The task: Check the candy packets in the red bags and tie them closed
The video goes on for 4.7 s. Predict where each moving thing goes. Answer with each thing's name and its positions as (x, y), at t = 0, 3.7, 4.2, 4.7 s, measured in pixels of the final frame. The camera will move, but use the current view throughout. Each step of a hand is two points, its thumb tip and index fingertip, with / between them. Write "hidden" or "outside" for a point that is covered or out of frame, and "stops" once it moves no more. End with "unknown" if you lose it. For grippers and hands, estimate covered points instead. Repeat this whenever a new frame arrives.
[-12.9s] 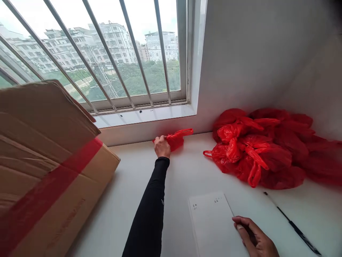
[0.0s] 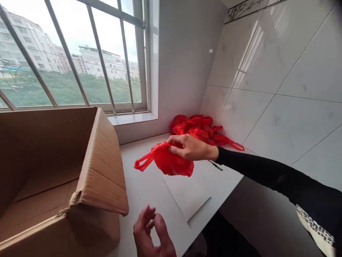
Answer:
small knotted red plastic bag: (172, 161) (64, 146) hidden hidden
red plastic bag of candy packets: hidden (194, 130) (184, 130) (186, 124)
right hand: (169, 148)/(167, 148) (196, 129)/(196, 127) (181, 127)/(181, 123) (187, 116)/(183, 118)

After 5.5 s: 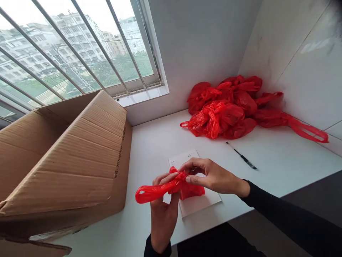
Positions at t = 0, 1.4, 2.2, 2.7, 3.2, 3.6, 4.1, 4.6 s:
left hand: (178, 186)/(176, 175) (182, 194)/(182, 190) (185, 192)/(187, 187) (182, 194)/(184, 189) (186, 194)/(186, 190) (181, 190)/(183, 189) (181, 190)/(182, 192) (175, 192)/(175, 186)
right hand: (187, 180)/(178, 174) (196, 187)/(198, 188) (195, 191)/(195, 191) (196, 190)/(195, 186) (194, 187)/(191, 188) (194, 183)/(192, 183) (192, 182)/(191, 184) (195, 181)/(189, 179)

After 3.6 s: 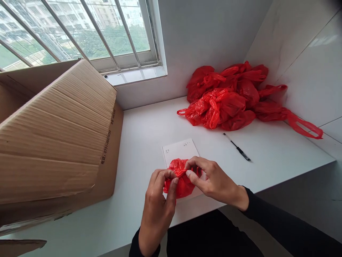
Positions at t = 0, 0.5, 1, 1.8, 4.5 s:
red plastic bag of candy packets: (181, 179) (180, 179) (181, 178) (178, 177) (183, 169)
left hand: (175, 180)/(177, 179) (175, 179)/(175, 181) (168, 181)/(168, 175) (156, 175)/(156, 175) unknown
right hand: (189, 173)/(187, 172) (187, 171)/(186, 173) (191, 171)/(184, 168) (198, 160)/(191, 159) (197, 205)/(187, 212)

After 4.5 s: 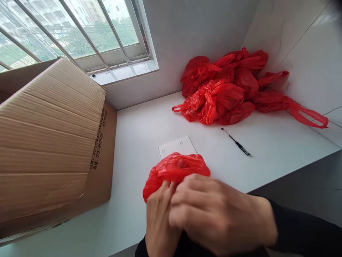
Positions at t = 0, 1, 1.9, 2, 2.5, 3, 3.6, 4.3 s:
red plastic bag of candy packets: (175, 175) (179, 179) (171, 181) (173, 181) (178, 175) (178, 174) (184, 167) (181, 168)
right hand: (190, 215)/(178, 225) (196, 173)/(191, 173) (195, 181)/(191, 187) (194, 180)/(191, 186) (189, 170)/(184, 167) (192, 164)/(190, 166) (200, 163)/(195, 163) (194, 171)/(188, 169)

